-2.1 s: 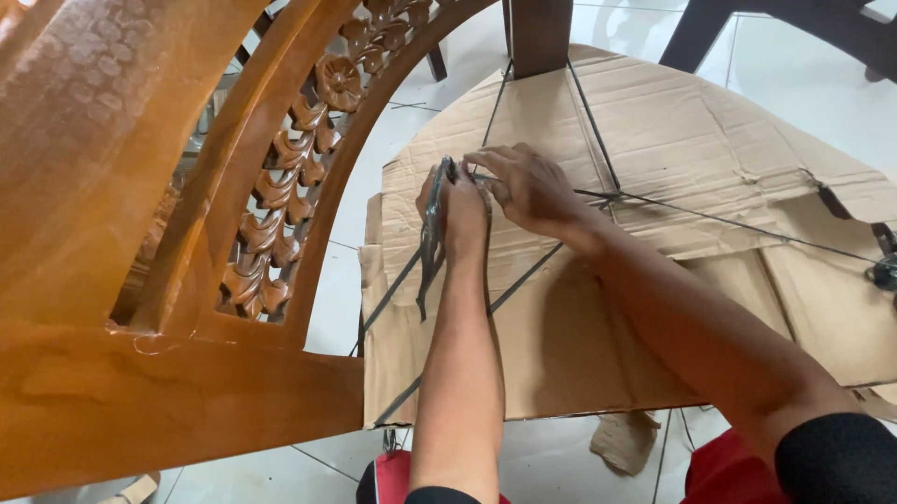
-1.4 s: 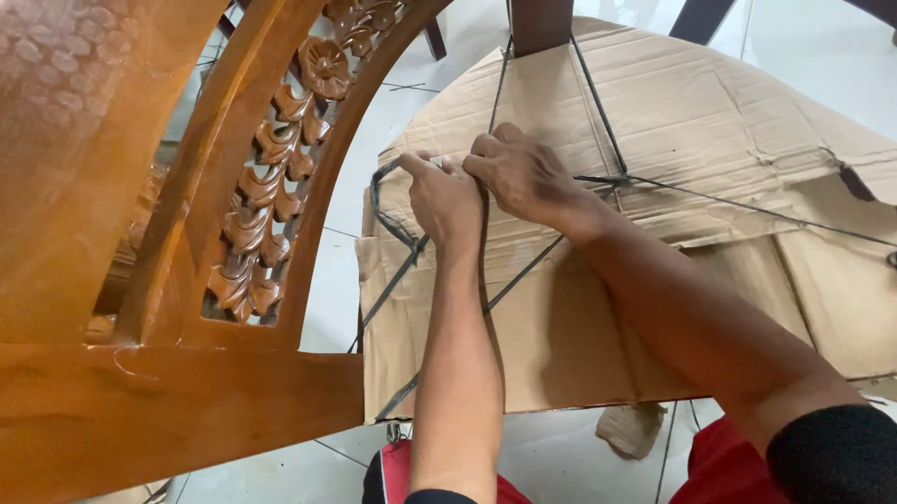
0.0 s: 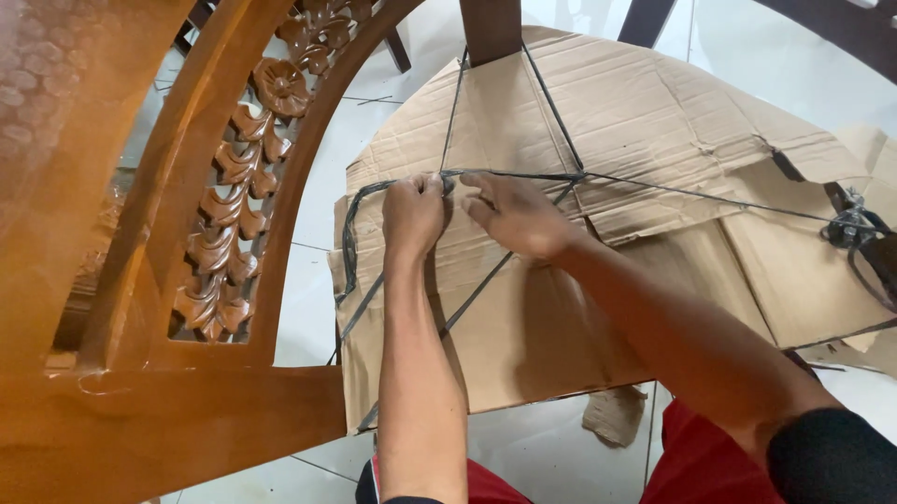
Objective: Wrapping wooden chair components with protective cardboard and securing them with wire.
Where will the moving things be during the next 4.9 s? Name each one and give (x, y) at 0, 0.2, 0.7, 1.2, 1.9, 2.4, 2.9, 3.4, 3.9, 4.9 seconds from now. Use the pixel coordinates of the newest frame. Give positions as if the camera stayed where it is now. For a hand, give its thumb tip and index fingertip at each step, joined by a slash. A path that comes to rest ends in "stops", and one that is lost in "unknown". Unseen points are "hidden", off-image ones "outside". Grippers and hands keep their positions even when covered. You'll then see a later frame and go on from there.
black tying cord: (437, 179) (442, 176) (473, 197) (529, 235) (538, 231) (541, 235) (542, 252) (558, 273) (572, 279) (607, 266)
left hand: (437, 179)/(446, 196) (434, 181)/(444, 197) (447, 186)/(451, 199) (540, 262)/(535, 230) (539, 254)/(531, 263) (546, 249)/(535, 274) (540, 259)/(536, 291) (552, 263)/(533, 284) (543, 277)/(544, 247) (541, 250)/(541, 232)
right hand: (476, 206)/(461, 188) (445, 193)/(443, 191) (511, 206)/(509, 208) (540, 242)/(544, 250) (570, 246)/(567, 236) (585, 251)/(584, 214) (559, 283)/(544, 225) (604, 296)/(605, 292) (643, 300)/(646, 317) (706, 299)/(707, 328)

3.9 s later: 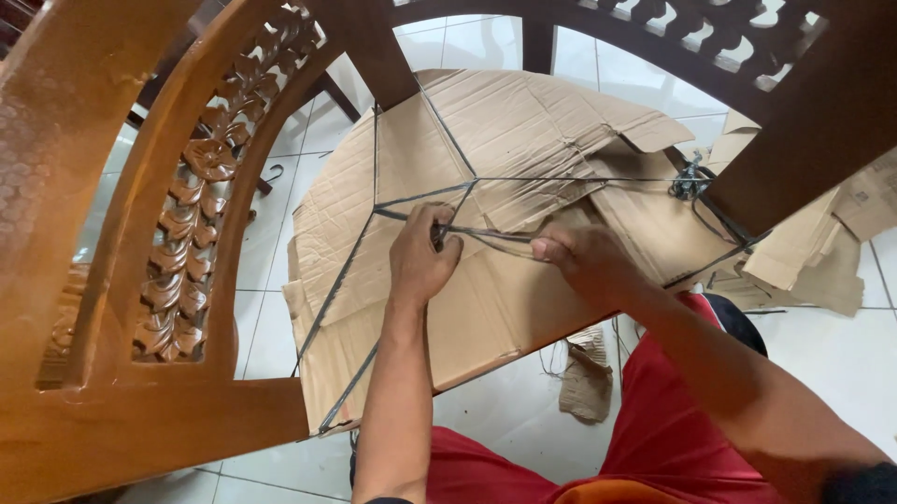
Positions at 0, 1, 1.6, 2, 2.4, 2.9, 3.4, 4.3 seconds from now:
black tying cord: (479, 235) (506, 218) (512, 182) (501, 143) (477, 128) (442, 137) (468, 128) (499, 145)
left hand: (456, 240)/(451, 216) (454, 220)/(450, 206) (482, 195)/(468, 166) (468, 180)/(459, 153) (463, 177)/(464, 155) (461, 175)/(458, 163) (468, 175)/(465, 160) (468, 178)/(474, 159)
right hand: (536, 236)/(550, 253) (584, 221)/(598, 247) (581, 144)/(585, 170) (565, 84)/(565, 99) (494, 55)/(493, 75) (413, 77)/(419, 96) (471, 60)/(472, 79) (528, 104)/(530, 101)

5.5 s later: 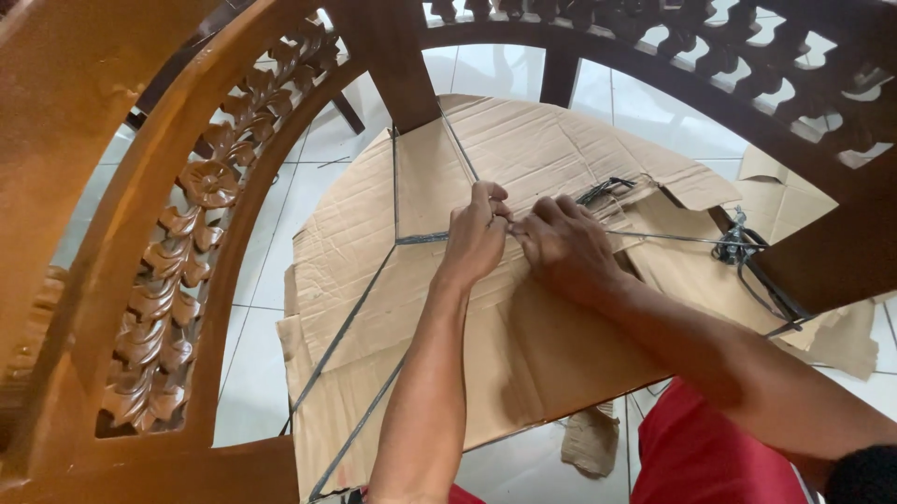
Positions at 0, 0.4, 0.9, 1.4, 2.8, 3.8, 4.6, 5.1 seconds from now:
black tying cord: (513, 223) (513, 225) (539, 207) (543, 223) (540, 214) (538, 236) (537, 228) (546, 224)
left hand: (495, 226)/(503, 197) (500, 224)/(503, 196) (514, 231)/(511, 198) (525, 224)/(527, 224) (525, 237)/(530, 204) (532, 222)/(527, 231) stops
right hand: (512, 240)/(525, 233) (516, 238)/(527, 231) (571, 186)/(576, 174) (563, 208)/(569, 202) (559, 210)/(560, 199) (526, 246)/(549, 223) (554, 230)/(556, 229) (567, 205)/(562, 195)

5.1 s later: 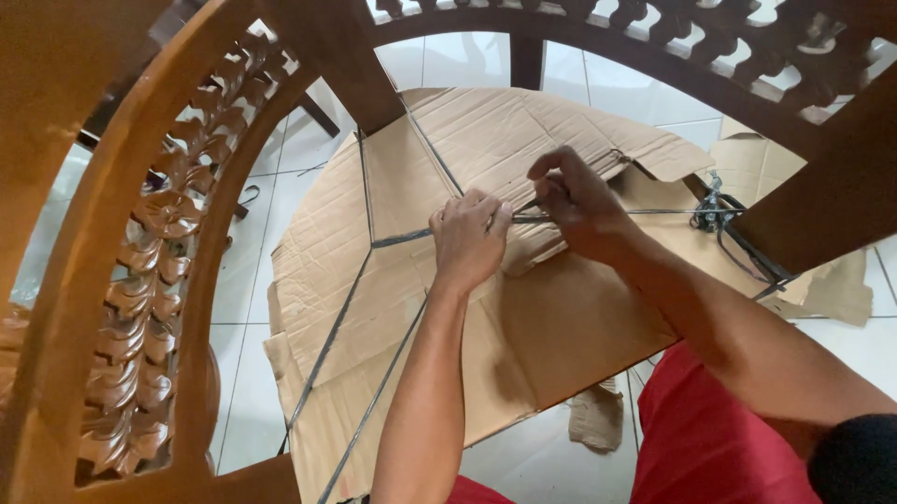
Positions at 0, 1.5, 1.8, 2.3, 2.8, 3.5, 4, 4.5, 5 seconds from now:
black tying cord: (526, 214) (536, 225) (526, 224) (533, 203) (539, 220) (539, 225) (531, 212) (537, 211) (544, 221)
right hand: (543, 192)/(536, 183) (547, 242)/(552, 227) (538, 225)/(552, 217) (553, 187)/(560, 182) (571, 209)/(572, 210) (547, 247)/(565, 222) (555, 204)/(562, 201) (567, 205)/(572, 199) (565, 244)/(580, 219)

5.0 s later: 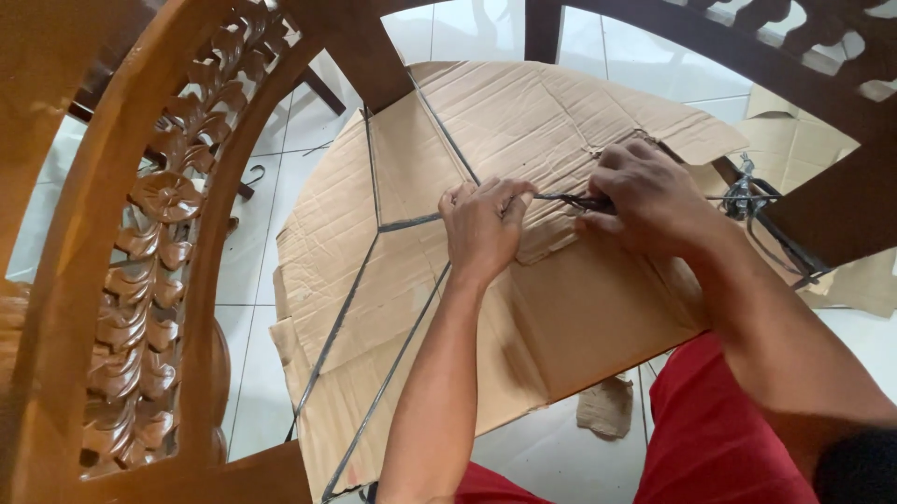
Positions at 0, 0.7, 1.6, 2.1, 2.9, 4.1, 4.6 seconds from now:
black tying cord: (566, 200) (563, 195) (584, 197) (556, 199) stops
bunch of plain cardboard sheets: (796, 143) (796, 143) (796, 143) (796, 143) (796, 143) (813, 223) (843, 243)
left hand: (531, 198)/(533, 190) (534, 199)/(538, 191) (577, 239)/(567, 189) (571, 248)/(541, 184) (556, 236)/(530, 186) (539, 242)/(527, 194) (541, 242)/(530, 192)
right hand: (587, 224)/(604, 199) (591, 189)/(607, 199) (599, 195)/(620, 195) (631, 247)/(640, 226) (646, 278)/(646, 264) (756, 279)/(734, 289) (809, 311)/(809, 310)

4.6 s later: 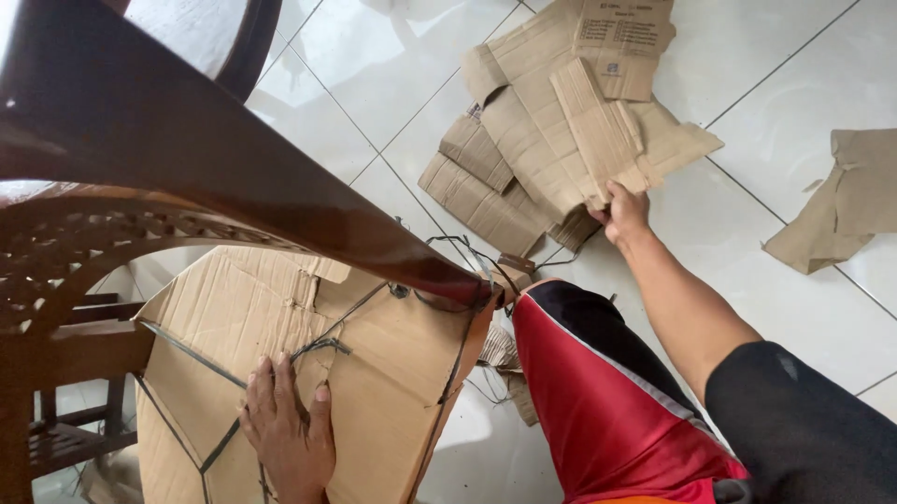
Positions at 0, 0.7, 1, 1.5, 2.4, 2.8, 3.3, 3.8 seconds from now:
bunch of plain cardboard sheets: (582, 119) (615, 135) (579, 138) (560, 127) (545, 116) (546, 118) (562, 117) (628, 174)
printed cardboard piece: (622, 38) (632, 30) (644, 33) (616, 39) (594, 34) (602, 49) (614, 57) (689, 56)
left hand: (324, 392)/(282, 360) (316, 386)/(272, 355) (316, 384)/(272, 352) (319, 381)/(279, 352) (322, 376)/(282, 349) (323, 375)/(286, 347) (324, 374)/(288, 346) (325, 367)/(287, 337)
right hand: (613, 182)/(615, 177) (662, 193)/(656, 192) (599, 209)/(600, 210) (573, 190)/(568, 190) (551, 182)/(547, 188) (549, 179)/(539, 180) (571, 182)/(570, 181) (641, 250)/(639, 248)

